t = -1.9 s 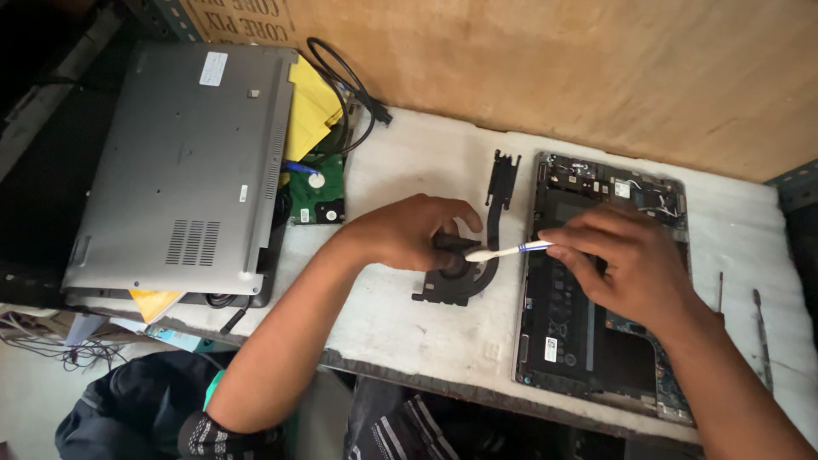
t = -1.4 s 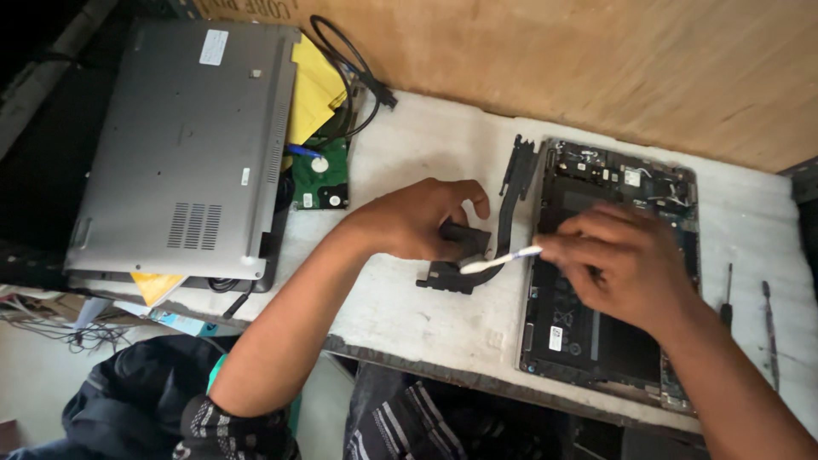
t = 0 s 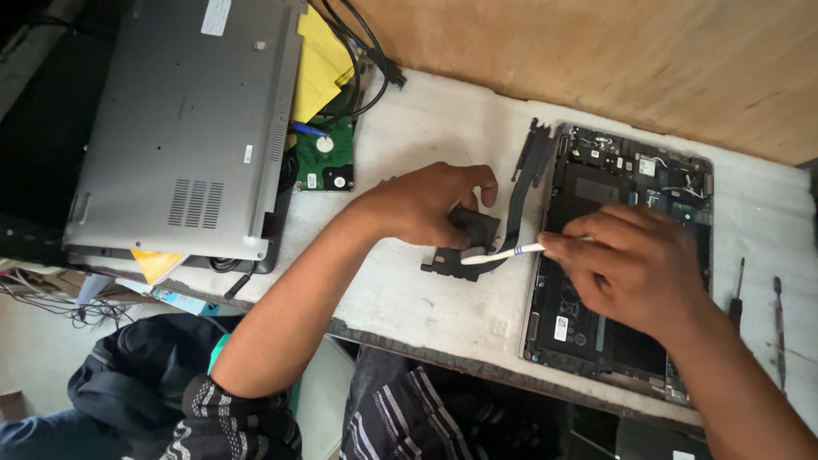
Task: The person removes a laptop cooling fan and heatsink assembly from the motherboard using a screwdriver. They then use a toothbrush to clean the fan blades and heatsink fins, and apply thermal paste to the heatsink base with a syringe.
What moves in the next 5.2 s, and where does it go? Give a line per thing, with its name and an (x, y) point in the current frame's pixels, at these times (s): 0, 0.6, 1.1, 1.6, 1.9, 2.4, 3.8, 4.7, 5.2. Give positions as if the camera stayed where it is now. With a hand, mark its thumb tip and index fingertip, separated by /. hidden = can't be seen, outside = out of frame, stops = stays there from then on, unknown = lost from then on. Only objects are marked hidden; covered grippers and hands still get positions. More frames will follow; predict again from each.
laptop fan and copper heatsink assembly: (487, 245) (486, 244) (485, 231) (484, 220) (483, 218) (508, 134) (510, 137) (462, 218) (472, 219)
white and blue toothbrush: (527, 249) (528, 264) (531, 253) (620, 185) (658, 148) (631, 158) (628, 159) (559, 228) (555, 265)
left hand: (465, 248)/(485, 203) (469, 245)/(484, 202) (469, 231)/(480, 193) (481, 263)/(479, 191) (467, 261)/(483, 192) (436, 129)/(504, 115) (451, 128)/(523, 123) (462, 197)/(462, 152) (454, 249)/(470, 194)
right hand: (571, 241)/(563, 242) (561, 256)/(548, 255) (566, 252)/(549, 244) (633, 198)/(633, 176) (657, 169)/(661, 148) (618, 196)/(617, 162) (639, 178)/(639, 153) (583, 243)/(573, 226) (579, 269)/(561, 255)

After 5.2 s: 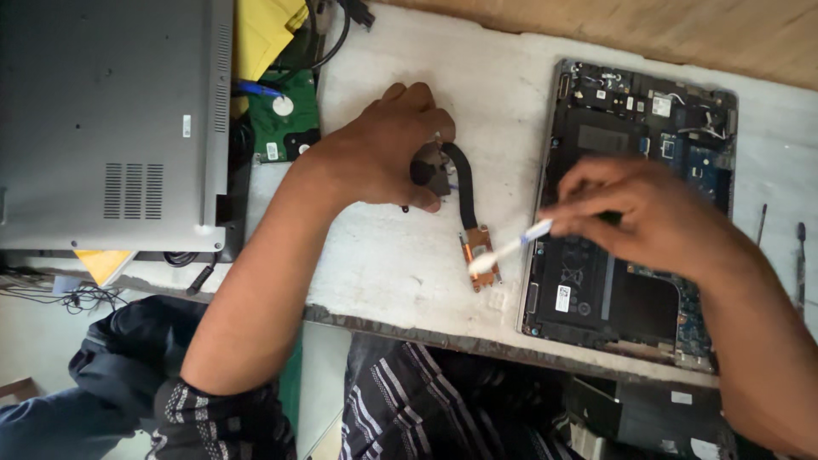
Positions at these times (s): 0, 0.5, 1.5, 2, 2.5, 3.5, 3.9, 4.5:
laptop fan and copper heatsink assembly: (447, 175) (449, 182) (460, 173) (459, 177) (458, 177) (461, 187) (464, 182) (456, 167)
white and blue toothbrush: (532, 234) outside outside (775, 174) stops
thin metal spudger: (801, 275) (801, 275) (814, 302) (805, 311) (743, 284) (531, 190) (570, 178) (504, 289)
left hand: (429, 211)/(444, 147) (431, 210)/(459, 157) (438, 205)/(465, 152) (434, 207)/(461, 155) (432, 203)/(458, 155) (435, 208)/(472, 173) (439, 203)/(474, 170) (425, 185)/(460, 140)
right hand: (567, 222)/(546, 209) outside (770, 270)/(799, 268) (791, 270)/(799, 284) unknown

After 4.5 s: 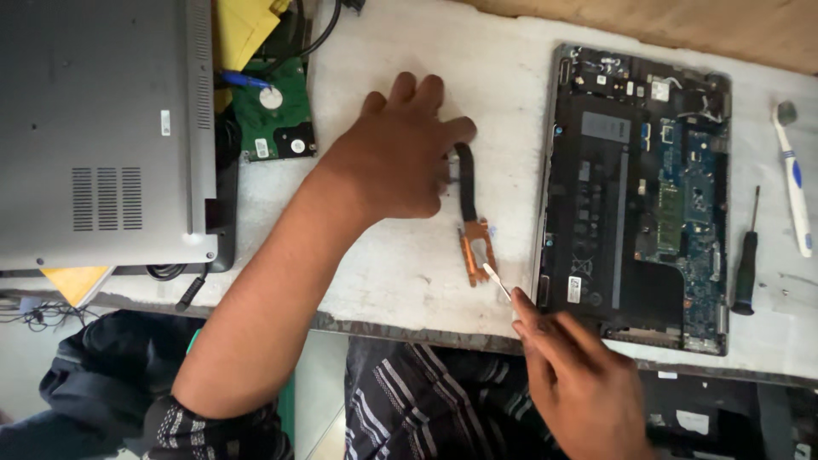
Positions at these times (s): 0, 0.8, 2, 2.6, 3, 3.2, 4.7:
laptop fan and copper heatsink assembly: (460, 170) (434, 169) (434, 173) (430, 173) (435, 174) (432, 174) (429, 171)
thin metal spudger: (514, 300) (497, 294) (485, 285) (481, 283) (481, 275) (482, 281) (483, 272)
left hand: (427, 190)/(465, 140) (449, 264)/(476, 249) (444, 266)/(478, 250) (447, 268)/(477, 252) (447, 266)/(480, 252) (448, 267)/(480, 252) (443, 263)/(474, 248)
right hand: (524, 338)/(516, 293) (505, 332)/(497, 297) (490, 326)/(486, 290) (488, 322)/(481, 286) (486, 315)/(483, 281) (488, 324)/(485, 287) (485, 308)/(487, 285)

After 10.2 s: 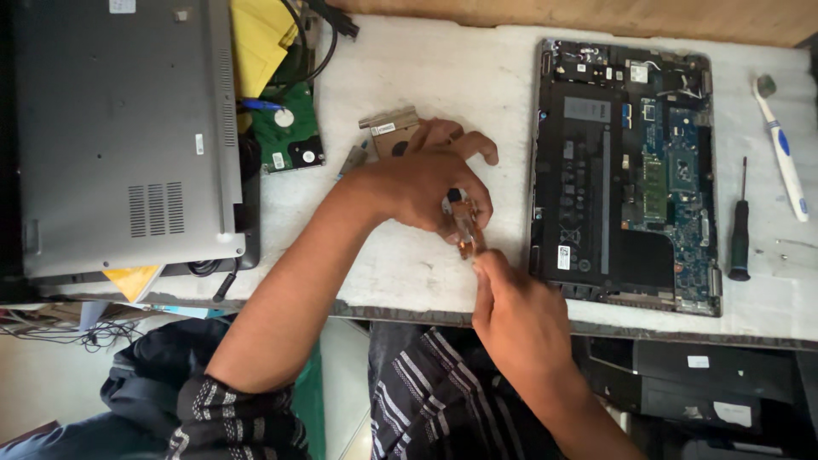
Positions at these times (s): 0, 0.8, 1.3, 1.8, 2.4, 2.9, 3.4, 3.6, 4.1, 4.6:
right hand: (478, 271)/(482, 264) (485, 282)/(490, 277) (489, 291)/(493, 286) (487, 290)/(494, 287) (485, 281)/(489, 276) stops

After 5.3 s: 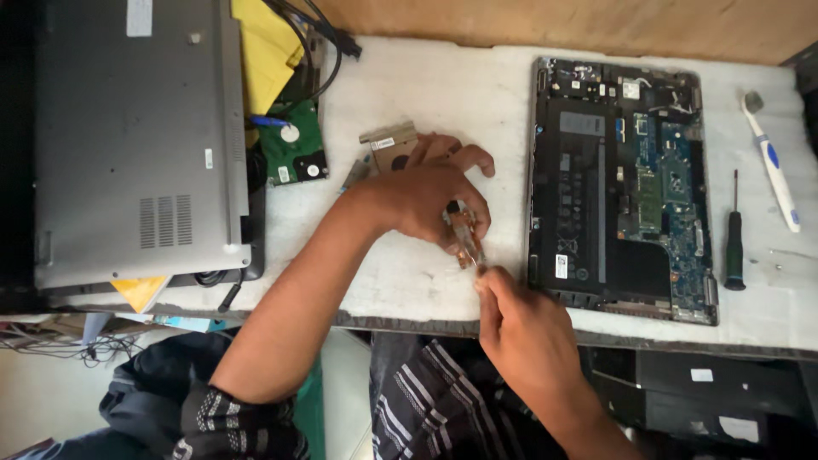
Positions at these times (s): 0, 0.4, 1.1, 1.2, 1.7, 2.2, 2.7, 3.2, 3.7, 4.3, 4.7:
right hand: (479, 292)/(485, 286) (478, 286)/(481, 282) (471, 279)/(476, 270) (473, 280)/(477, 271) (476, 279)/(480, 273) (475, 279)/(481, 273) (475, 277)/(479, 272) (489, 299)/(493, 288) stops

